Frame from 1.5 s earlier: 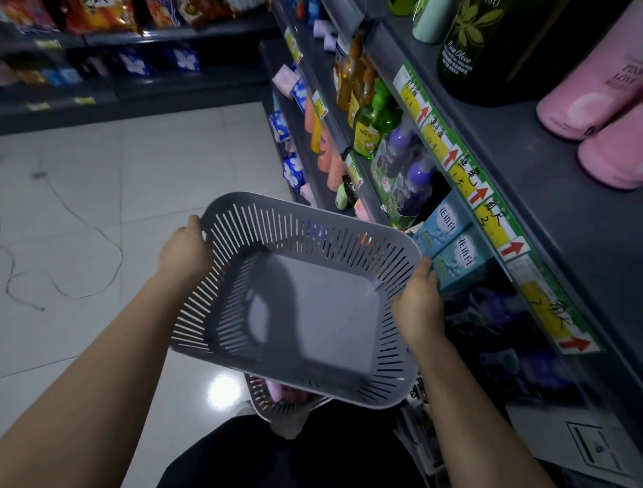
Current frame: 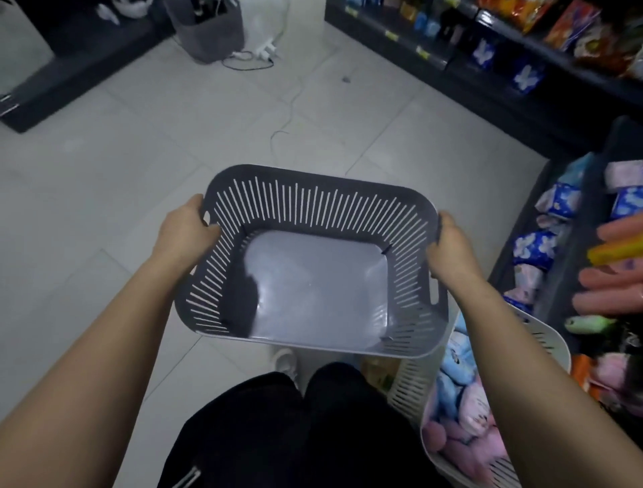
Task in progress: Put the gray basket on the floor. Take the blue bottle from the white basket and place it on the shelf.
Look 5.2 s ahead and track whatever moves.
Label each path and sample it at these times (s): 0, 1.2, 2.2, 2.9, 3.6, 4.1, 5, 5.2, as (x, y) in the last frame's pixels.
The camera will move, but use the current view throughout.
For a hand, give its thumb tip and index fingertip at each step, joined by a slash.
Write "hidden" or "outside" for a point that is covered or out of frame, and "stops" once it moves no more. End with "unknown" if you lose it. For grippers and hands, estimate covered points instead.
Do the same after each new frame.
left hand: (213, 220)/(212, 212) (265, 276)/(255, 271) (284, 297)/(274, 302) (289, 209)/(288, 187) outside (540, 13)/outside (584, 368)/(607, 352) (537, 351)/(551, 339)
right hand: (425, 234)/(426, 221) (336, 224)/(341, 219) (328, 248)/(332, 230) (331, 201)/(326, 183) (434, 7)/outside outside (616, 411)/(627, 387) (561, 388)/(567, 374)

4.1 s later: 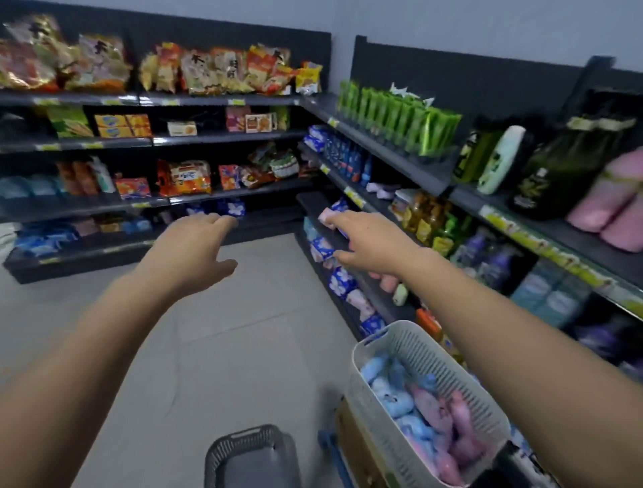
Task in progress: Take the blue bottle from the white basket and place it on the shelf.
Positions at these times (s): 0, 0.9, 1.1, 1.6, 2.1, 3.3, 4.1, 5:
small blue bottle: hidden hidden hidden (391, 356) (388, 367) (382, 364) (416, 277) outside
small blue bottle: (394, 398) (394, 398) (394, 398) (394, 398) (392, 412) (383, 404) (444, 281) outside
left hand: (241, 258)/(239, 213) (426, 337)/(421, 317) (408, 348)/(404, 334) (389, 366)/(379, 346) (382, 374)/(376, 354) (385, 371)/(377, 360) (428, 285)/(414, 265) outside
right hand: (333, 250)/(324, 216) (453, 338)/(442, 321) (434, 351)/(427, 340) (408, 392)/(408, 387) (392, 395)/(402, 402) (376, 398)/(387, 396) (441, 289)/(439, 267) outside

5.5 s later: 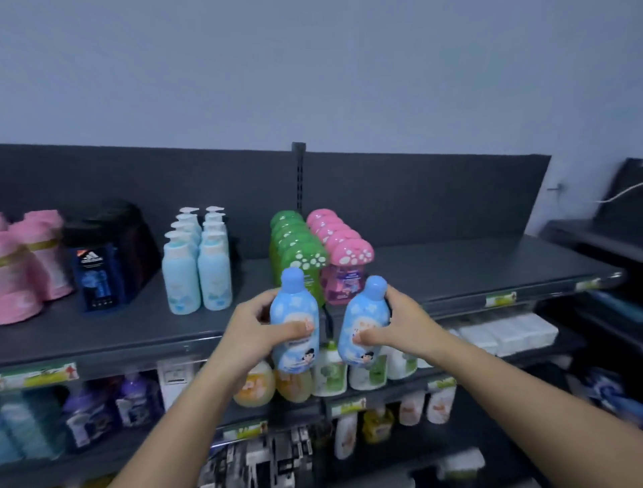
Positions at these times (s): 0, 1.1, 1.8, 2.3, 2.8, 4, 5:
small blue bottle: (294, 322) (405, 251) (369, 236) (362, 232) (363, 231) hidden hidden
small blue bottle: (364, 322) (434, 249) (390, 230) (386, 227) (386, 226) hidden hidden
left hand: (314, 333)/(304, 304) (412, 249)/(406, 234) (376, 238)/(361, 219) (367, 234)/(355, 218) (368, 233)/(356, 218) (272, 279)/(235, 250) outside
right hand: (354, 336)/(358, 300) (428, 259)/(430, 245) (387, 238)/(383, 222) (383, 237)/(383, 220) (385, 234)/(382, 216) (291, 243)/(264, 210) outside

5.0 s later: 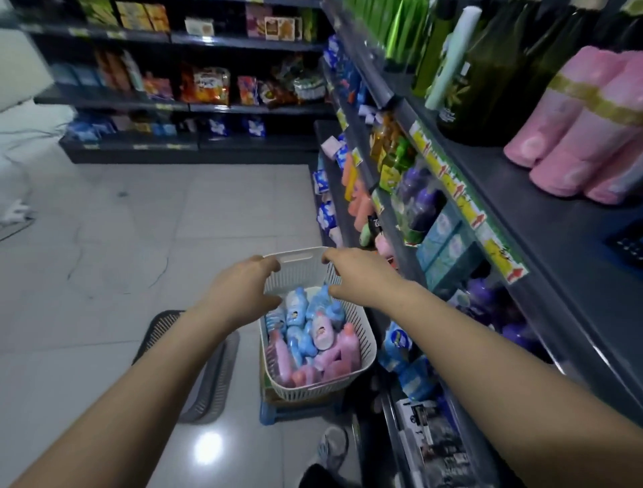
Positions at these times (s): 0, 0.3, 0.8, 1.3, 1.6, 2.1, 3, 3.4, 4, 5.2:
small blue bottle: (275, 316) (275, 316) (275, 316) (273, 309) (280, 311) (291, 294) (293, 117) (431, 134) hidden hidden
small blue bottle: (295, 307) (295, 307) (295, 307) (297, 305) (296, 306) (306, 292) (331, 128) (520, 160) hidden hidden
left hand: (280, 298)/(279, 266) (292, 277)/(286, 258) (295, 299)/(279, 287) (293, 306)/(270, 301) (287, 309)/(272, 304) (291, 291)/(284, 284) (291, 130)/(302, 94) (428, 165)/(494, 95) unknown
right hand: (329, 280)/(321, 253) (324, 263)/(316, 253) (311, 299)/(312, 292) (295, 298)/(302, 296) (293, 297)/(298, 302) (295, 292)/(306, 286) (321, 141)/(342, 103) (491, 194)/(567, 121) unknown

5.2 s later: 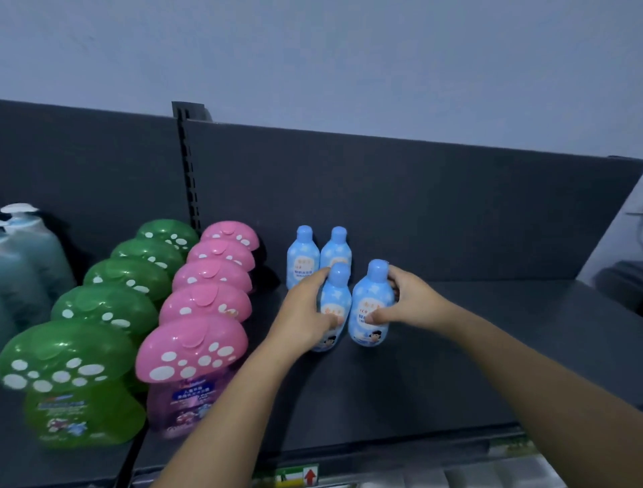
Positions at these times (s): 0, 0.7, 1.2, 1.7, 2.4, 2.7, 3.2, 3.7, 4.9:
small blue bottle: (332, 308) (315, 281) (314, 278) (313, 277) (329, 286) hidden hidden hidden hidden
small blue bottle: (371, 304) (347, 278) (344, 278) (346, 277) (363, 287) (363, 287) hidden hidden hidden
left hand: (337, 313)/(342, 269) (321, 291)/(305, 253) (319, 285)/(301, 252) (322, 287)/(299, 254) (182, 223)/(187, 177) outside unknown
right hand: (369, 318)/(366, 283) (341, 293)/(335, 257) (343, 290)/(341, 250) (341, 291)/(343, 247) (260, 242)/(236, 192) outside unknown

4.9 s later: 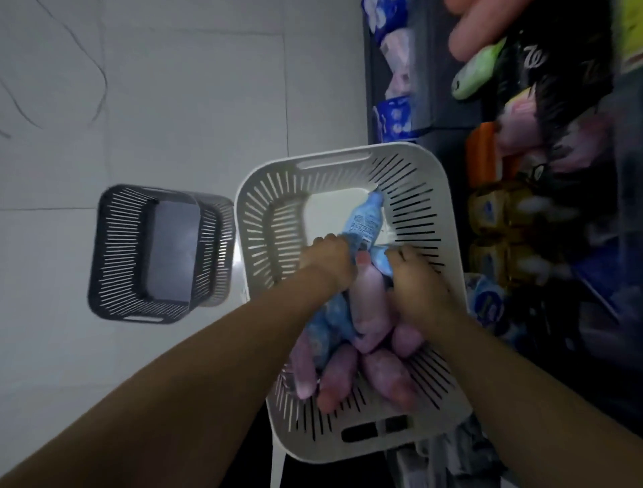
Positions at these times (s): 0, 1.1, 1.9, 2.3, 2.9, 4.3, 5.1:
small blue bottle: (363, 223) (353, 210) (348, 215) hidden hidden hidden hidden
small blue bottle: (383, 260) (372, 253) (394, 224) hidden hidden hidden hidden
left hand: (354, 258)/(345, 239) (354, 228)/(341, 194) (358, 237)/(354, 187) unknown
right hand: (390, 280)/(385, 254) (383, 250)/(384, 232) (390, 239)/(407, 192) unknown

